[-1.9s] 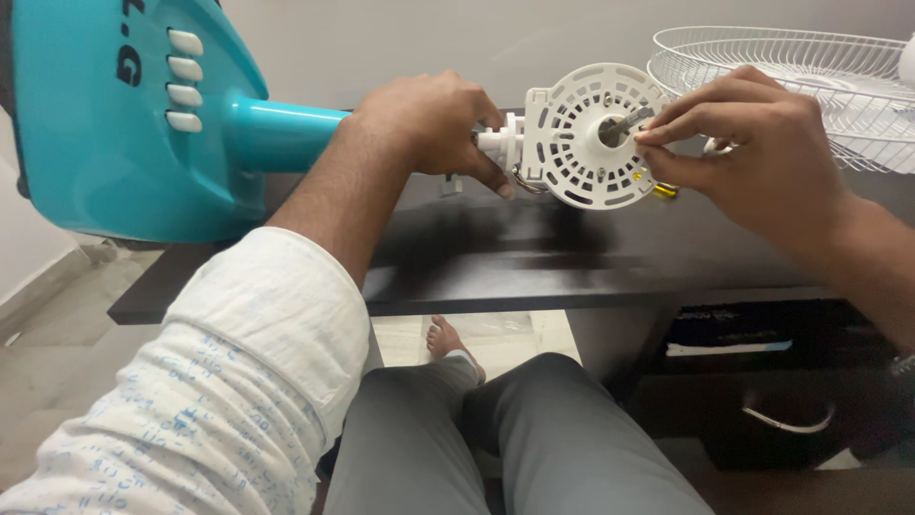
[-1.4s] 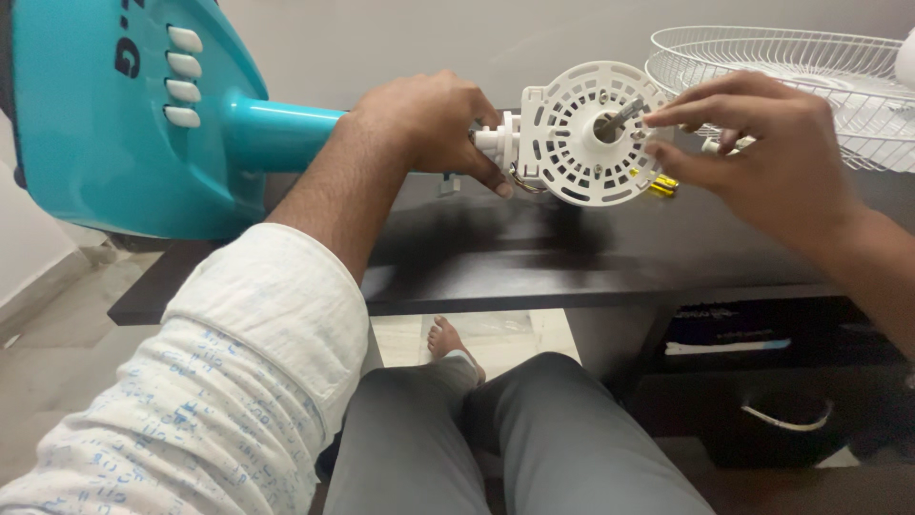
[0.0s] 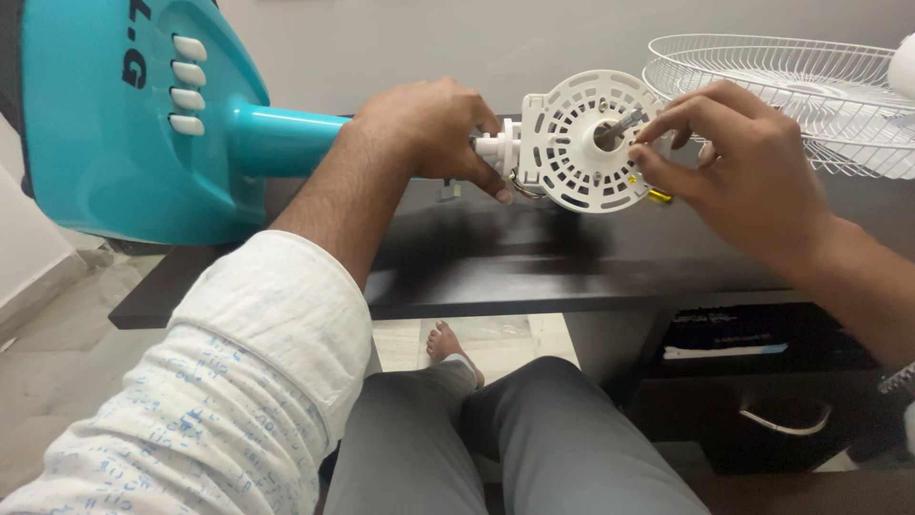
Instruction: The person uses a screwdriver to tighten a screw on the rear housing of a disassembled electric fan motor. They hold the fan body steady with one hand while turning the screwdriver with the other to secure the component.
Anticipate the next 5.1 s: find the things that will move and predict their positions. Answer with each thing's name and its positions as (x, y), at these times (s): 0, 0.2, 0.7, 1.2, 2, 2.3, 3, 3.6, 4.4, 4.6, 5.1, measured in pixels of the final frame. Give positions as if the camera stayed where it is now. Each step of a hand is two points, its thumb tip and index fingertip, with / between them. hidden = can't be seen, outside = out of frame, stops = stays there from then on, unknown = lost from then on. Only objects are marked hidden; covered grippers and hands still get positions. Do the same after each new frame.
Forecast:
small metal screw: hidden hidden hidden hidden (694, 171) (694, 171) (724, 183) (718, 198) (642, 65) (585, 105) (568, 131)
right hand: (636, 152)/(650, 136) (642, 164)/(638, 142) (638, 158)/(636, 139) (636, 154)/(636, 138) (774, 79)/(772, 74) (719, 163)/(712, 148) (737, 190)/(738, 171) (717, 199)/(723, 176) (656, 75)/(664, 57) (594, 113)/(600, 95) (582, 137)/(595, 126)

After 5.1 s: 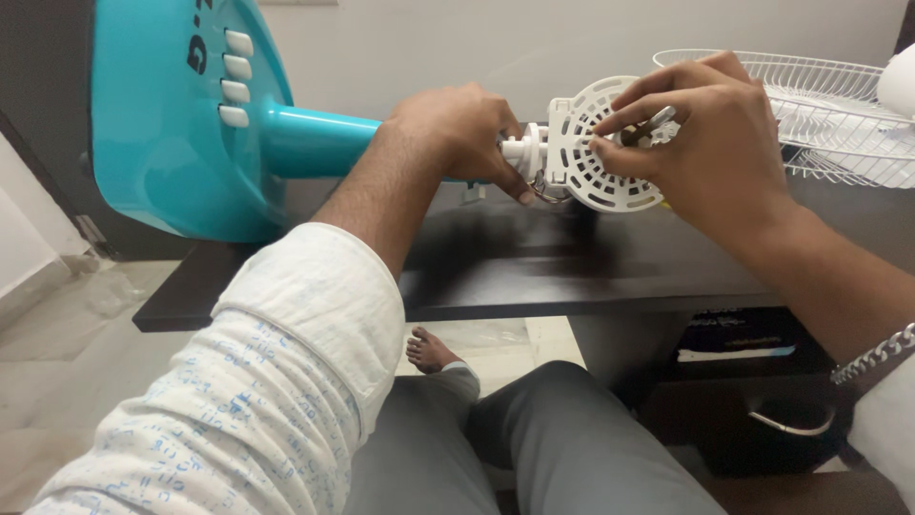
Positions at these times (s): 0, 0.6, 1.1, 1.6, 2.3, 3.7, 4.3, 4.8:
right hand: (600, 145)/(613, 134) (597, 152)/(616, 135) (603, 158)/(612, 114) (596, 151)/(608, 136) (594, 155)/(604, 139) (590, 155)/(613, 137) stops

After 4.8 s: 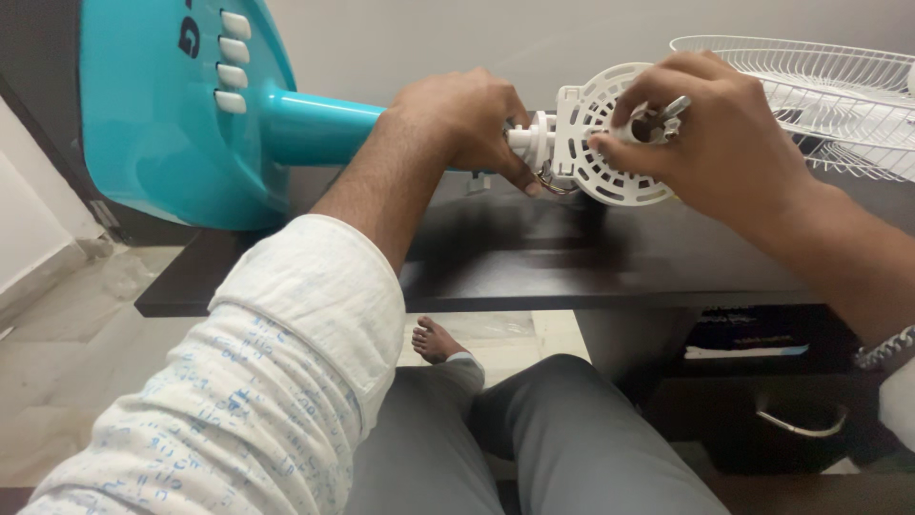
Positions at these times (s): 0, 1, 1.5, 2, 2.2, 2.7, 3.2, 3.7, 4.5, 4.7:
right hand: (598, 148)/(623, 121) (604, 151)/(607, 134) (611, 154)/(616, 125) (609, 146)/(625, 127) (610, 151)/(623, 127) (599, 152)/(605, 132) (605, 153)/(613, 135) (605, 148)/(613, 135) (604, 148)/(618, 137) (601, 149)/(622, 134)

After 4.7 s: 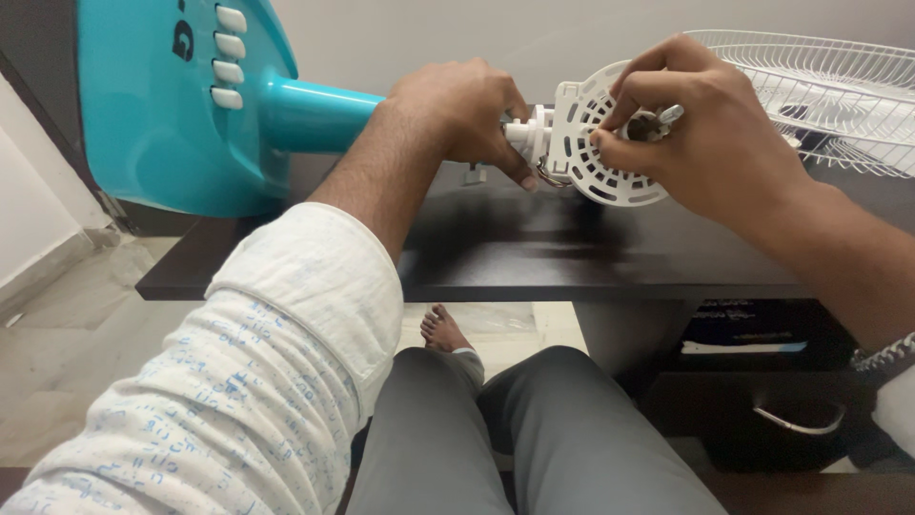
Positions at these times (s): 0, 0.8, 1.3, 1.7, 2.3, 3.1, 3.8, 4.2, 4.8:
right hand: (597, 144)/(618, 129) (609, 149)/(609, 112) (596, 146)/(612, 114) (600, 147)/(607, 127) (595, 145)/(603, 127) (604, 148)/(614, 126) (603, 143)/(622, 128) (603, 144)/(607, 114) (601, 145)/(607, 120)

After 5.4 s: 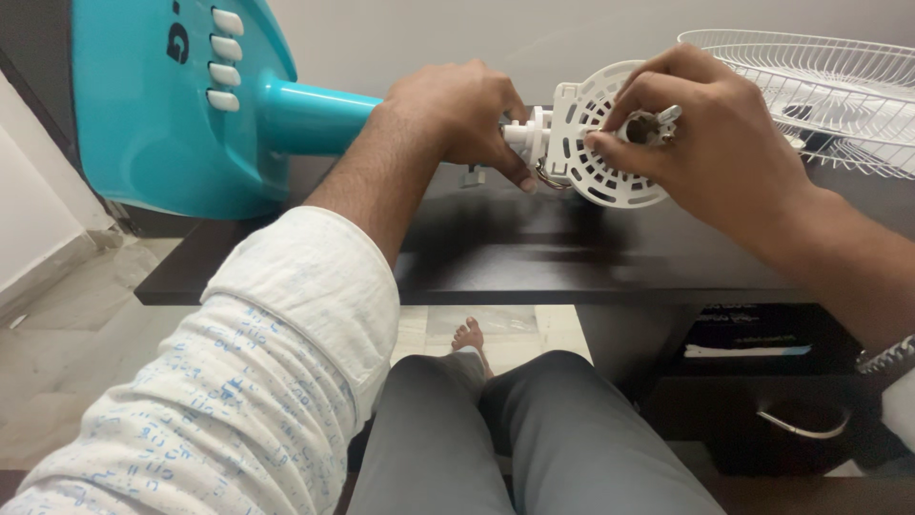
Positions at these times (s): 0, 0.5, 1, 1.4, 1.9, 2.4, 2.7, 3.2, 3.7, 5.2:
right hand: (594, 146)/(619, 127) (588, 156)/(616, 124) (603, 145)/(617, 117) (596, 144)/(615, 117) (606, 146)/(620, 118) (597, 144)/(603, 116) (595, 145)/(621, 128) (608, 149)/(617, 115) (601, 146)/(618, 112) (603, 153)/(610, 123)

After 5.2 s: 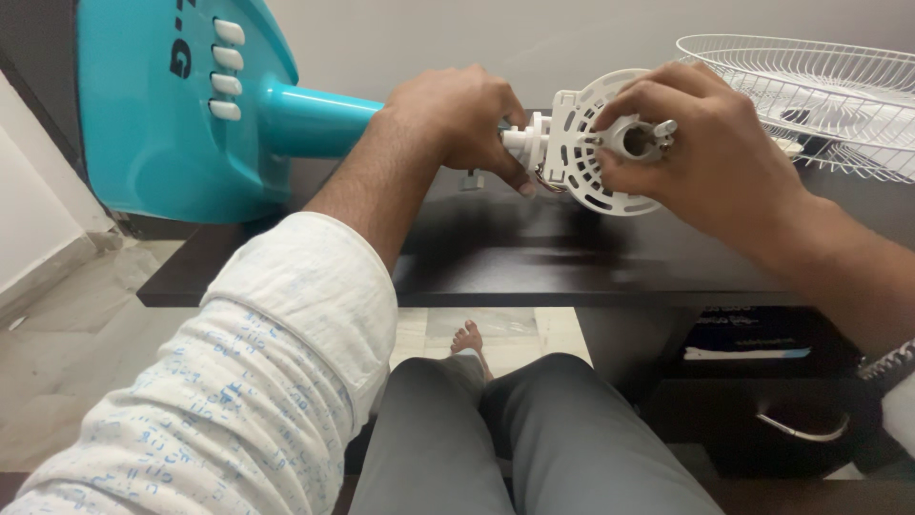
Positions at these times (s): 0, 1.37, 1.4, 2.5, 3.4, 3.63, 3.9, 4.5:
small metal screw: (590, 140) (599, 142) (602, 141) (602, 128) (609, 129) stops
right hand: (600, 158)/(607, 128) (608, 149)/(616, 131) (607, 147)/(615, 131) (619, 134)/(624, 119) (624, 136)/(631, 128) (624, 135)/(631, 125) (622, 135)/(629, 127) (633, 133)/(635, 118)

